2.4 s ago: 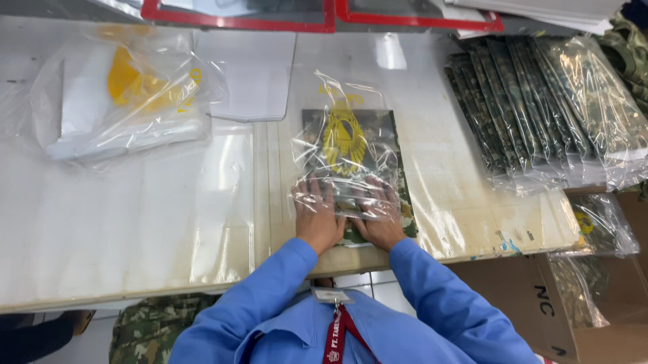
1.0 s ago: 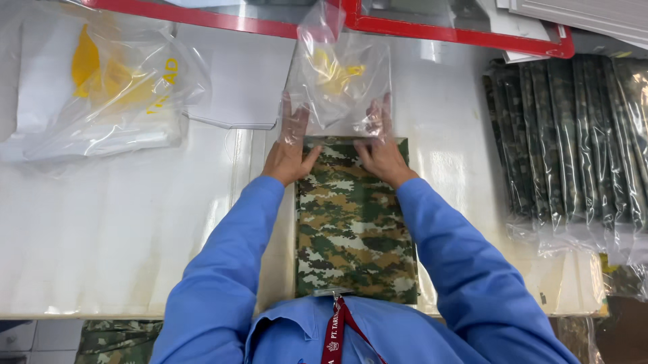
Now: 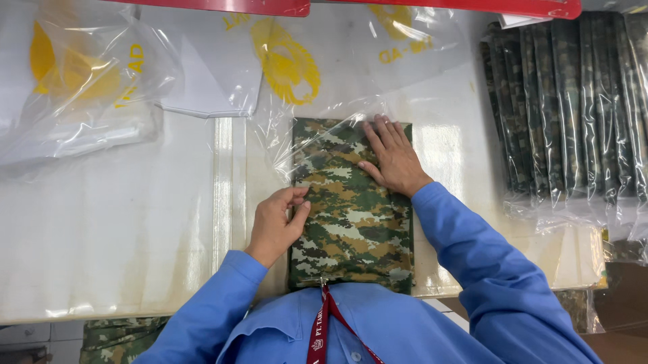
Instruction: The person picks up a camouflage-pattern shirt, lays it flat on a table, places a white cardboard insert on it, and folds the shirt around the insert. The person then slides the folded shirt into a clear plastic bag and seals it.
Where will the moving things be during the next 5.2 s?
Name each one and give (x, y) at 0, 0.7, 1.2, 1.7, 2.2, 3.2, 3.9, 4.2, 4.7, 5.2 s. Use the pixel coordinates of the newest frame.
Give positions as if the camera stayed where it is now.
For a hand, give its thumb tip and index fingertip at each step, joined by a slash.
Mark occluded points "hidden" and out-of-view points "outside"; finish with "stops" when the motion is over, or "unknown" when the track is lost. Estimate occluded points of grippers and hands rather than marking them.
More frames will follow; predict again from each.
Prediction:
folded camouflage shirt: (351, 204) (362, 209) (349, 206) (339, 218) (339, 218) (355, 258) (599, 295) outside outside hidden
clear plastic bag with yellow logo: (299, 86) (331, 89) (323, 80) (312, 91) (337, 179) (361, 352) outside outside outside hidden
left hand: (312, 204)/(311, 190) (372, 119)/(371, 117) (378, 124)/(375, 127) (260, 169)/(246, 152) (283, 246)/(283, 250) (276, 327)/(274, 313) outside/(449, 298) (475, 305)/(481, 272) (386, 287)/(369, 259) (381, 288)/(362, 256)
right hand: (356, 165)/(363, 125) (393, 145)/(395, 132) (375, 137)/(373, 134) (386, 142)/(386, 138) (422, 246)/(422, 243) (434, 334)/(436, 328) (581, 325)/(587, 310) outside outside (590, 196)/(579, 191)

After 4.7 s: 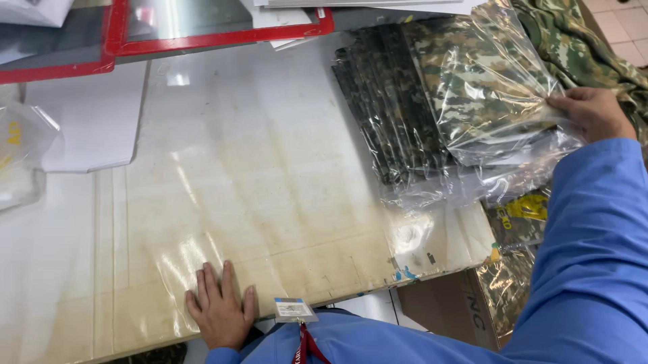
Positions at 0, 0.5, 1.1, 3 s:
folded camouflage shirt: (484, 83) hidden hidden (39, 48)
clear plastic bag with yellow logo: (488, 96) hidden hidden (65, 67)
left hand: (251, 288)/(227, 263) (252, 291)/(229, 263) outside outside
right hand: (546, 98)/(550, 104) (382, 160)/(380, 159) outside outside

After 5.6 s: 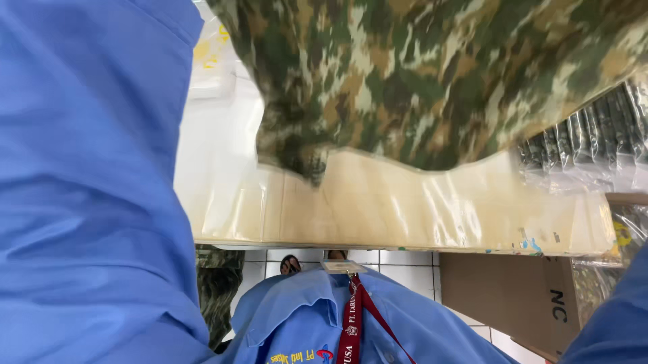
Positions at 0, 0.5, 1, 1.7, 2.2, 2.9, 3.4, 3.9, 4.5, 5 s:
camouflage shirt: (415, 76) (384, 160) (363, 156) (368, 152) (374, 160) (369, 155) (365, 146) (349, 148) (350, 152) (362, 162)
left hand: (221, 64)/(226, 53) (208, 175)/(234, 178) (288, 225)/(284, 191) (294, 209)/(303, 198) (281, 121)/(255, 104) (279, 110)/(244, 94) (281, 103)/(260, 86) (277, 98)/(260, 83) (276, 96)/(264, 82) (275, 96)/(266, 84)

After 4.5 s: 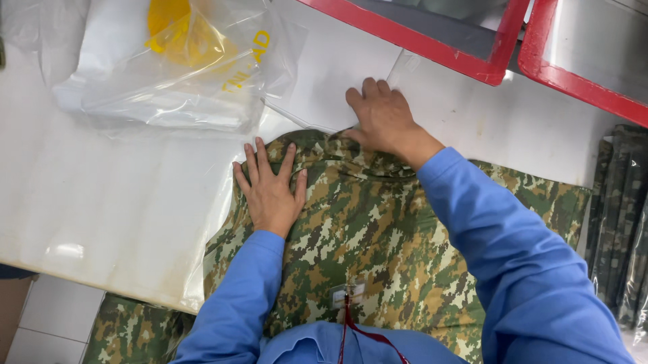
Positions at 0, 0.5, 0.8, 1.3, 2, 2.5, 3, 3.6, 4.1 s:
white cardboard insert: (334, 76) (334, 76) (334, 76) (337, 71) (343, 89) (347, 216) (369, 289) (332, 240) (307, 263)
left hand: (303, 170)/(294, 146) (302, 169)/(295, 149) (301, 169)/(295, 149) (301, 170)/(295, 148) (313, 201)/(327, 178) (314, 308)/(323, 264) (283, 287)/(283, 275) (184, 316)/(177, 302) (200, 316)/(174, 296)
right hand: (349, 133)/(352, 98) (328, 137)/(328, 90) (331, 146)/(325, 83) (330, 120)/(327, 114) (372, 151)/(372, 143) (473, 292)/(494, 252) (444, 319)/(453, 305) (403, 275)/(411, 259) (388, 270)/(396, 256)

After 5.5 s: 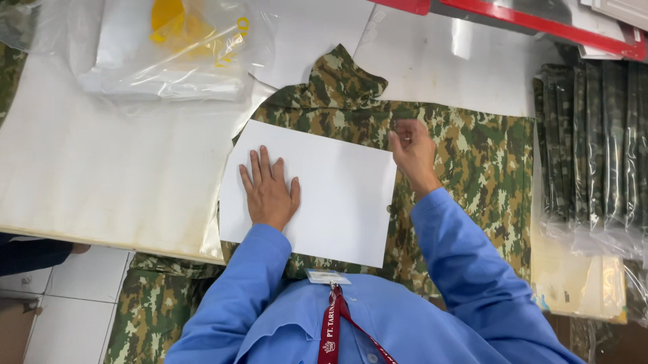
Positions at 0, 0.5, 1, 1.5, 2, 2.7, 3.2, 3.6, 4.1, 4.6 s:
camouflage shirt: (400, 187) (391, 175) (396, 190) (401, 205) (400, 209) (392, 208) (390, 203) (390, 209) (377, 214) (366, 209)
left hand: (295, 179)/(281, 162) (295, 175)/(279, 160) (305, 189)/(284, 156) (283, 192)/(299, 186) (292, 177)/(294, 188) (284, 200)/(302, 183) (274, 204)/(290, 182) (268, 201)/(279, 194) (287, 215)/(281, 198) (240, 268)/(236, 263)
right hand: (391, 134)/(400, 126) (325, 88)/(332, 67) (323, 204)/(316, 200) (478, 130)/(452, 108) (570, 177)/(566, 176) (502, 180)/(521, 166) (469, 172)/(481, 157) (332, 229)/(324, 224) (470, 239)/(490, 227) (519, 284)/(520, 302)

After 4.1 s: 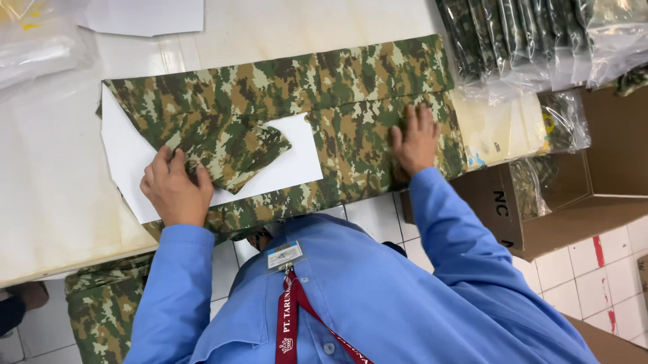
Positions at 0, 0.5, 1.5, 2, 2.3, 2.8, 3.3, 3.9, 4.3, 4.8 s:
camouflage shirt: (299, 136) (292, 139) (294, 117) (291, 116) (293, 118) (290, 111) (275, 119) (245, 121) (239, 113) (265, 111)
left hand: (198, 171)/(181, 155) (180, 244)/(176, 242) (170, 146)/(192, 125) (281, 145)/(280, 129) (301, 143)/(311, 123) (269, 152)/(285, 132) (183, 153)/(136, 113) (142, 144)/(117, 105) (122, 148)/(76, 130) (154, 146)/(159, 141)
right hand: (394, 126)/(409, 105) (451, 150)/(459, 167) (439, 90)/(449, 87) (458, 117)/(464, 115) (470, 128)/(474, 127) (463, 95)/(462, 92) (196, 90)/(177, 78) (172, 136)/(158, 121) (166, 134)/(160, 132) (169, 138)/(158, 130)

